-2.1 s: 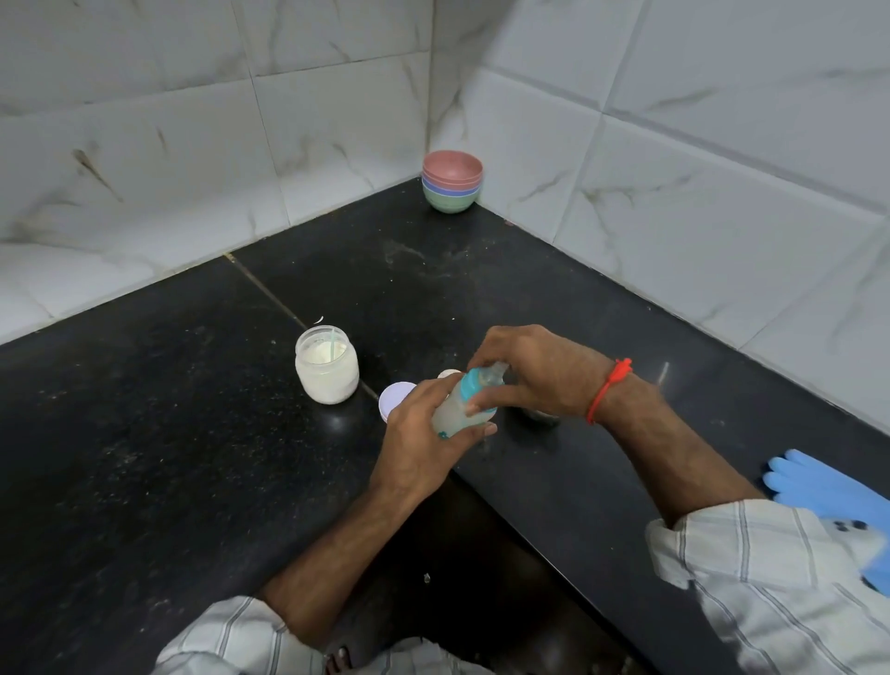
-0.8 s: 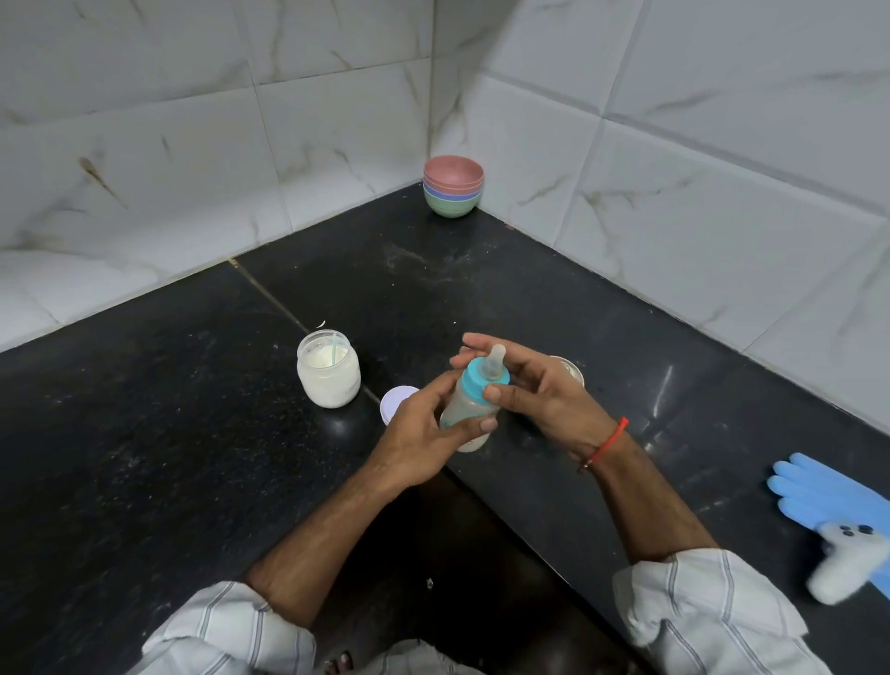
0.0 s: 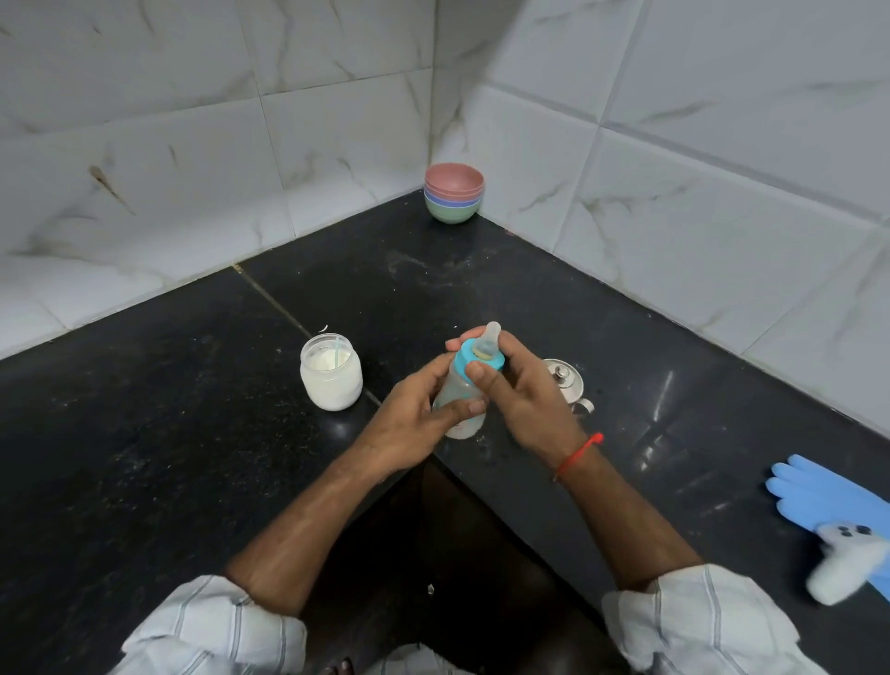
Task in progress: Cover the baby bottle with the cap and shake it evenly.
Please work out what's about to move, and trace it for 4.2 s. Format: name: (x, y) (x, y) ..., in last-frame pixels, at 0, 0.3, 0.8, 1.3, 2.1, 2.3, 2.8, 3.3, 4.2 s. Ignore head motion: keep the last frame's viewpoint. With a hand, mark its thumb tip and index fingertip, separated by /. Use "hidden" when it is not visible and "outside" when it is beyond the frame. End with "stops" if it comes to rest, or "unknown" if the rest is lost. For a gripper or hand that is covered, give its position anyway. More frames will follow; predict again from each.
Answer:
baby bottle with teal collar: (469, 384) (468, 378) (477, 380) (485, 382) (530, 348) (580, 315) (486, 369) (492, 370) (484, 344)
left hand: (484, 401)/(479, 356) (482, 395)/(476, 350) (488, 399)/(487, 360) (494, 405)/(460, 326) (419, 346)/(410, 316) (420, 348)/(412, 316) (513, 410)/(487, 351) (514, 412)/(509, 364) (500, 395)/(456, 316)
right hand: (467, 362)/(460, 343) (459, 358)/(473, 333) (472, 366)/(464, 346) (470, 370)/(491, 302) (530, 320)/(588, 276) (566, 304)/(651, 263) (462, 351)/(504, 290) (453, 347)/(465, 349) (469, 368)/(513, 277)

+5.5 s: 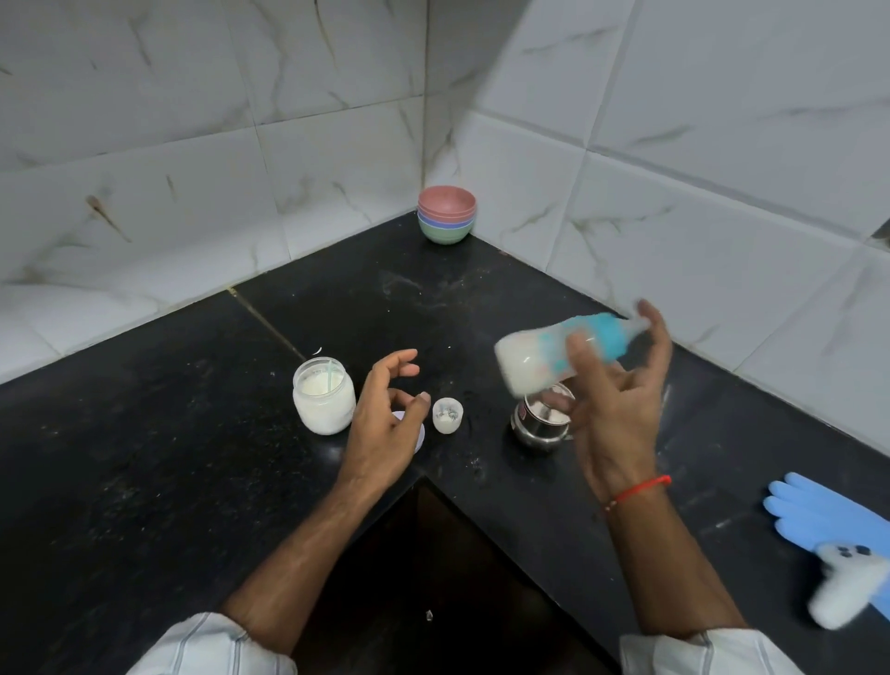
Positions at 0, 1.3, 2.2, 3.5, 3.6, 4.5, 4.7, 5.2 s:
baby bottle with teal collar: (559, 351) (538, 389) (523, 396) (572, 367) (541, 382) (524, 402) (523, 389) (493, 408)
left hand: (423, 395)/(416, 354) (434, 397)/(421, 356) (437, 404)/(423, 363) (441, 409)/(429, 368) (440, 406)/(428, 367) (448, 412)/(440, 372) (443, 413)/(436, 374) (431, 404)/(425, 367)
right hand: (571, 338)/(628, 306) (537, 377)/(595, 333) (528, 382)/(582, 337) (549, 377)/(651, 330) (522, 391)/(608, 328) (508, 406)/(576, 334) (501, 399)/(555, 331) (474, 409)/(508, 339)

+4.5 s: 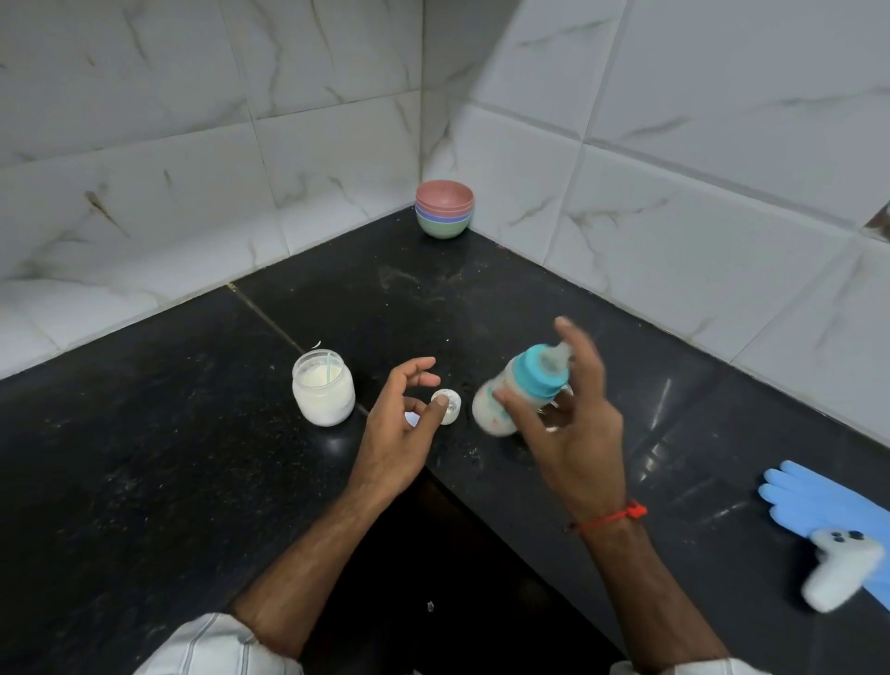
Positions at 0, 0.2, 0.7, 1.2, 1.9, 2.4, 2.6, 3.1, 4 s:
baby bottle with teal collar: (517, 388) (517, 376) (488, 396) (510, 356) (495, 371) (528, 325) (484, 386) (506, 352) (499, 395)
left hand: (444, 400)/(436, 361) (440, 401)/(432, 363) (428, 393)/(422, 357) stops
right hand: (502, 392)/(568, 320) (495, 387)/(548, 318) (469, 396)/(502, 327) (494, 369)/(572, 305) (478, 372)/(526, 303) (504, 344)/(588, 283) (462, 391)/(494, 318) (492, 361)/(560, 291) (519, 370)/(534, 357)

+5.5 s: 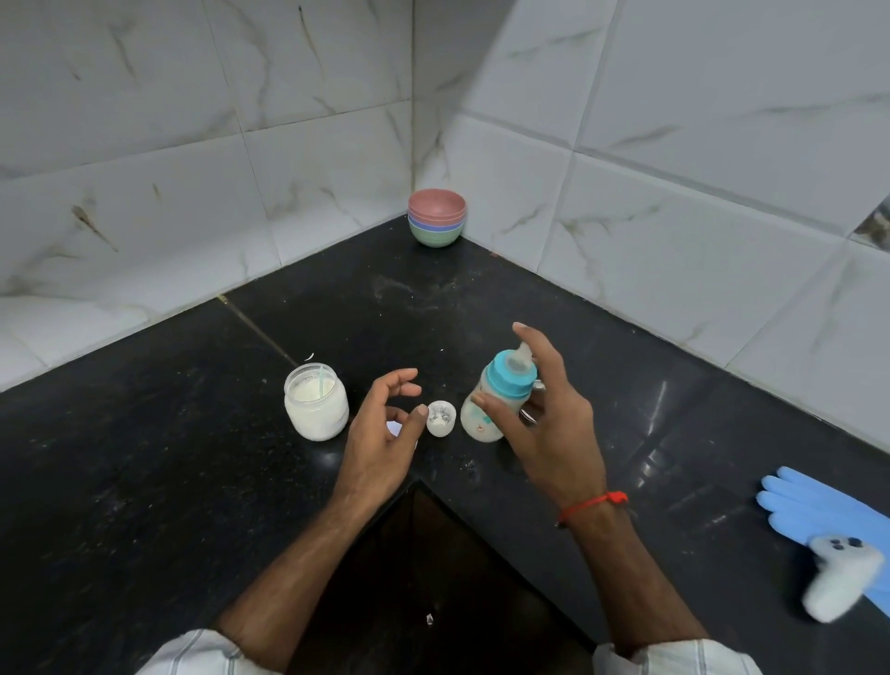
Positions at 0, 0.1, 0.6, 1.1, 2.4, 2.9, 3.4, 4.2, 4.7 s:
baby bottle with teal collar: (499, 394) (504, 383) (520, 365) (477, 402) (497, 371) (495, 399) (524, 359) (490, 391) (501, 368)
right hand: (477, 397)/(518, 327) (489, 391)/(545, 323) (494, 381)/(570, 324) (454, 405)/(491, 330) (478, 385)/(528, 321) (475, 403)/(508, 334) (502, 379)/(578, 319) (470, 395)/(506, 333) (487, 372)/(540, 312)

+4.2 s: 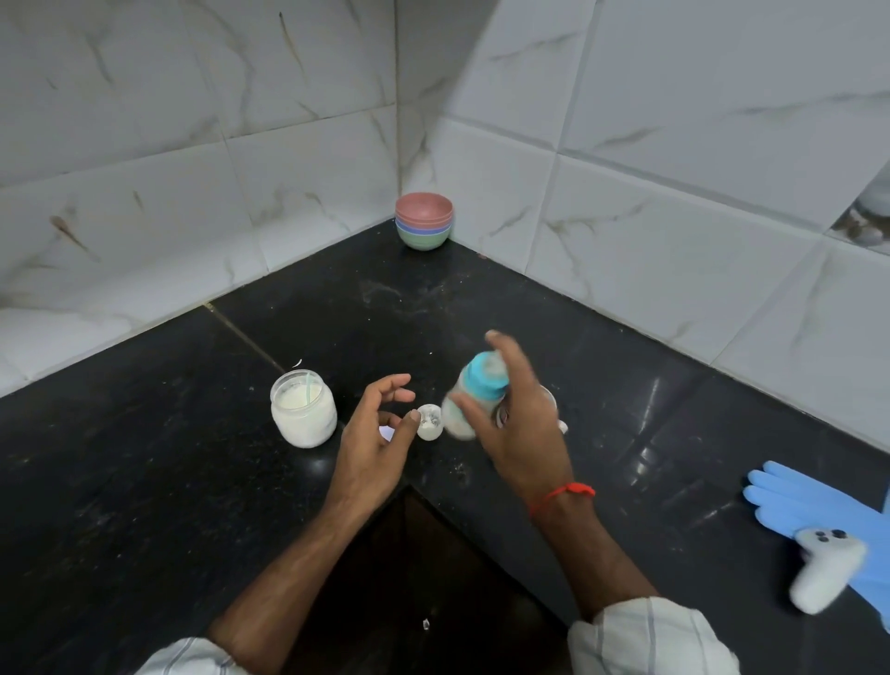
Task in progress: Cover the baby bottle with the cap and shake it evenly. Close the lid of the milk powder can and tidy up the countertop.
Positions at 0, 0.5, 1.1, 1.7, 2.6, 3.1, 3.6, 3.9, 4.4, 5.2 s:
baby bottle with teal collar: (474, 394) (484, 371) (475, 412) (475, 406) (492, 391) (479, 412) (478, 398) (495, 381) (484, 387) (436, 358)
left hand: (416, 415)/(408, 377) (418, 413)/(411, 376) (426, 414)/(419, 377) (419, 416)/(412, 379) (419, 420)/(411, 384) (424, 418)/(418, 379) (416, 403)/(414, 374) (422, 401)/(422, 378) (414, 408)/(417, 388) (351, 439)/(353, 423)
right hand: (454, 398)/(489, 335) (470, 375)/(521, 314) (454, 411)/(475, 346) (477, 387)/(514, 336) (472, 402)/(528, 333) (457, 414)/(487, 341) (487, 378)/(528, 316) (521, 358)/(549, 302) (482, 378)/(527, 305) (424, 353)/(444, 328)

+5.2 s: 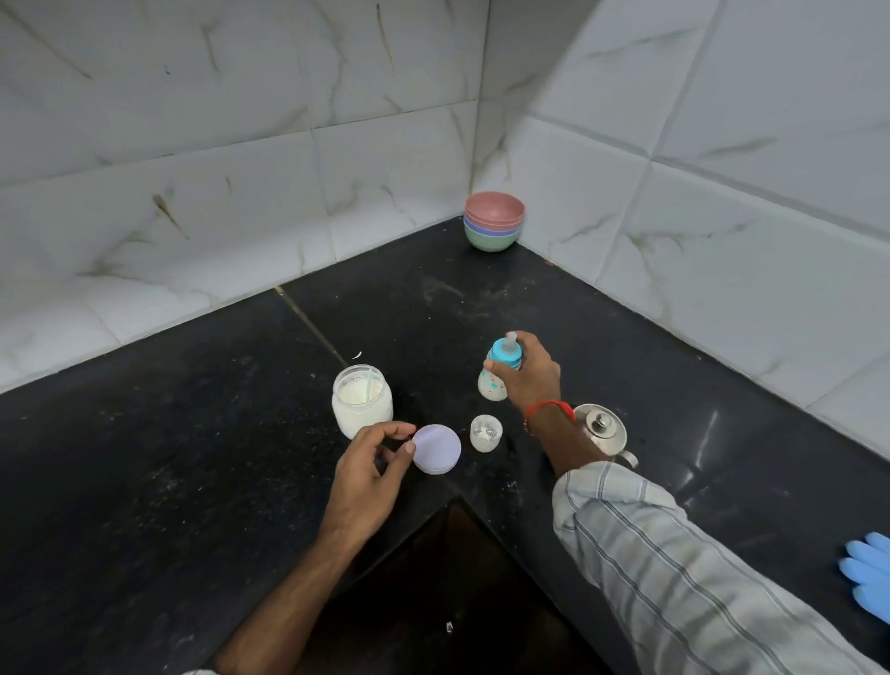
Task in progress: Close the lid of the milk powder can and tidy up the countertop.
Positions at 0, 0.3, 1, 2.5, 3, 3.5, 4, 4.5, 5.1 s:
glass jar of milk powder: (362, 402) (362, 402) (362, 402) (387, 451) (382, 453) (391, 453) stops
round lavender lid: (435, 450) (435, 450) (427, 448) (386, 419) (386, 423) stops
left hand: (411, 445)/(414, 429) (389, 447)/(392, 431) (389, 438)/(331, 379) (410, 451)/(367, 402) (410, 454)/(369, 404) (416, 454)/(368, 402) stops
right hand: (489, 363)/(511, 339) (478, 372)/(504, 339) (428, 492)/(408, 431) (388, 447)/(390, 406) (390, 450)/(388, 415) (381, 448)/(360, 393) (382, 403)/(412, 405) (362, 411)/(418, 400) (366, 446)/(369, 400)

